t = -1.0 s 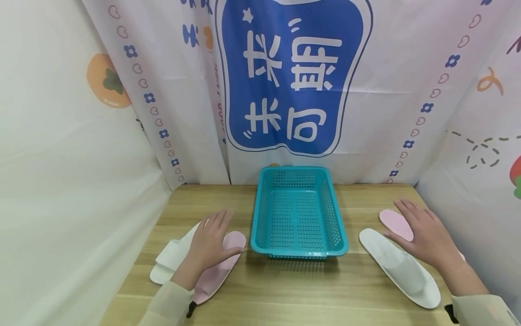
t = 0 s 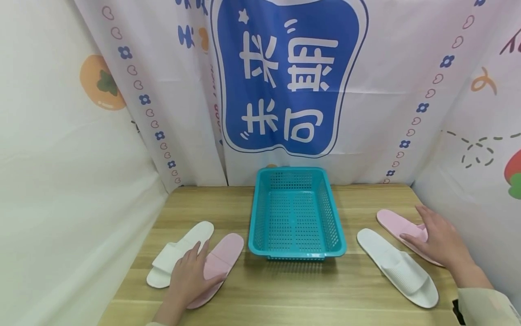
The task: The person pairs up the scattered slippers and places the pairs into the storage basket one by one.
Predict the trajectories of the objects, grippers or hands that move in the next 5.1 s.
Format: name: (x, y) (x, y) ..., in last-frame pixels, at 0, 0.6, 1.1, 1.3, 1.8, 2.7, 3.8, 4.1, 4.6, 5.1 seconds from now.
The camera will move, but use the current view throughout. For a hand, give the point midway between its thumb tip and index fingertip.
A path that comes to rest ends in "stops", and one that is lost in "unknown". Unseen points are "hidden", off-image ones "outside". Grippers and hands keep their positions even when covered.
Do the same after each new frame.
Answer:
pink slipper: (215, 270) (215, 270) (215, 269) (214, 269) (215, 268) (214, 269) (213, 265) (213, 263) (212, 258) (207, 247)
pink slipper: (416, 236) (416, 236) (418, 237) (417, 237) (418, 237) (418, 237) (420, 235) (420, 233) (422, 230) (422, 222)
left hand: (210, 258) (209, 264) (207, 265) (205, 266) (204, 268) (202, 269) (200, 266) (200, 265) (198, 260) (194, 251)
right hand: (401, 219) (404, 221) (404, 226) (405, 229) (405, 236) (407, 238) (410, 237) (411, 235) (412, 232) (415, 224)

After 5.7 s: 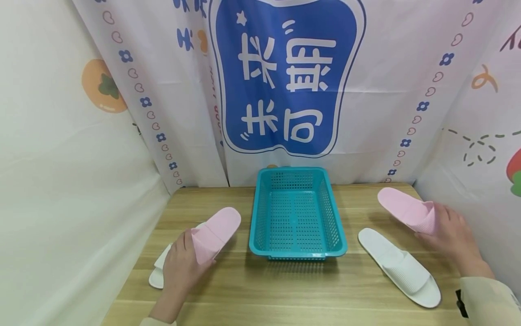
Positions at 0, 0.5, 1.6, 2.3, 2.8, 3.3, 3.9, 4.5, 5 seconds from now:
pink slipper: (207, 241) (209, 235) (216, 226) (221, 222) (226, 220) (230, 218) (234, 216) (239, 215) (247, 214)
pink slipper: (420, 215) (417, 211) (412, 207) (405, 204) (399, 203) (393, 201) (388, 202) (381, 202) (375, 202)
left hand: (195, 246) (196, 241) (202, 232) (207, 227) (214, 224) (218, 222) (222, 219) (228, 218) (236, 216)
right hand: (417, 219) (416, 216) (410, 213) (401, 210) (401, 207) (395, 205) (388, 205) (381, 206) (376, 207)

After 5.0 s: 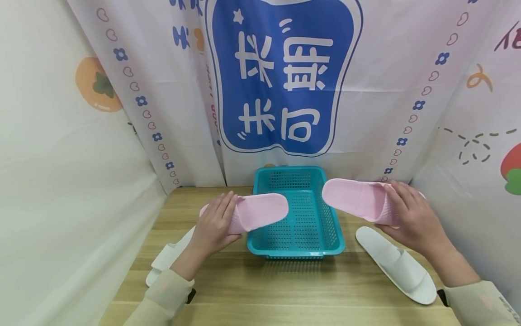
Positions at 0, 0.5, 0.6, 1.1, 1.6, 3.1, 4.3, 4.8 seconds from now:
pink slipper: (245, 214) (251, 212) (253, 212) (258, 213) (263, 213) (276, 216) (280, 218) (282, 219)
pink slipper: (372, 201) (365, 202) (364, 203) (358, 206) (350, 210) (339, 215) (329, 219) (326, 220)
left hand: (233, 216) (239, 215) (240, 215) (247, 215) (251, 215) (265, 217) (274, 219) (277, 219)
right hand: (374, 205) (366, 207) (365, 207) (361, 209) (352, 214) (339, 218) (329, 222) (324, 222)

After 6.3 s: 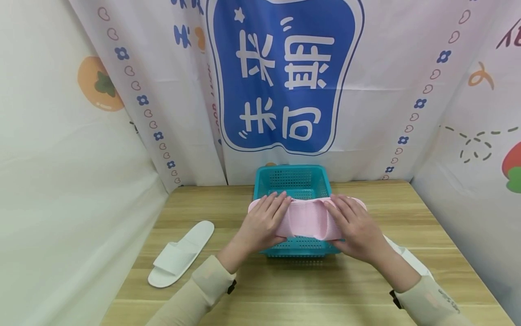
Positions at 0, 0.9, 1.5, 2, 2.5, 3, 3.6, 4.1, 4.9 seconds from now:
pink slipper: (321, 219) (318, 219) (316, 219) (315, 220) (315, 220) (314, 221) (314, 220) (314, 222) (314, 228)
right hand: (319, 222) (315, 223) (312, 223) (310, 223) (309, 223) (307, 224) (308, 223) (311, 227) (313, 241)

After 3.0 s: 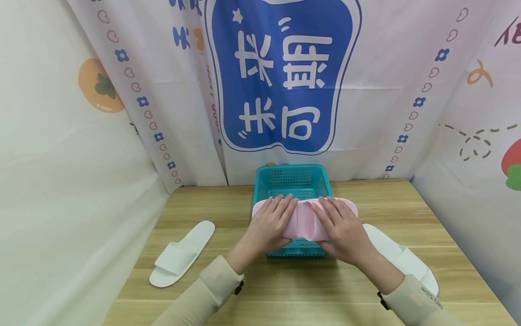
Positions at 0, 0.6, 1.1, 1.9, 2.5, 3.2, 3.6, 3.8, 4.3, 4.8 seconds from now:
pink slipper: (313, 220) (313, 219) (313, 221) (313, 227) (313, 229) (313, 231) (313, 231) (313, 231) (315, 231) (318, 226)
right hand: (307, 223) (308, 222) (311, 226) (313, 240) (314, 242) (314, 244) (312, 245) (312, 245) (314, 243) (315, 240)

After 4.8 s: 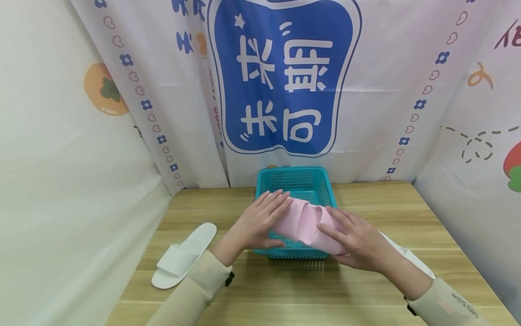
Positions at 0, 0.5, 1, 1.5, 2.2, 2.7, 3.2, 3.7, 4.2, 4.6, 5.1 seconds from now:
pink slipper: (299, 219) (303, 211) (304, 204) (306, 199) (306, 196) (306, 191) (305, 189) (303, 189) (304, 187) (302, 189) (299, 189)
pink slipper: (319, 227) (322, 221) (323, 214) (324, 211) (323, 208) (322, 205) (319, 202) (315, 202) (314, 199) (311, 201) (309, 199)
left hand: (281, 223) (271, 221) (262, 224) (257, 227) (253, 232) stops
right hand: (316, 241) (323, 235) (327, 230) (327, 226) (325, 223) (323, 219) (317, 214) (310, 212) (307, 208) (304, 209) (300, 206)

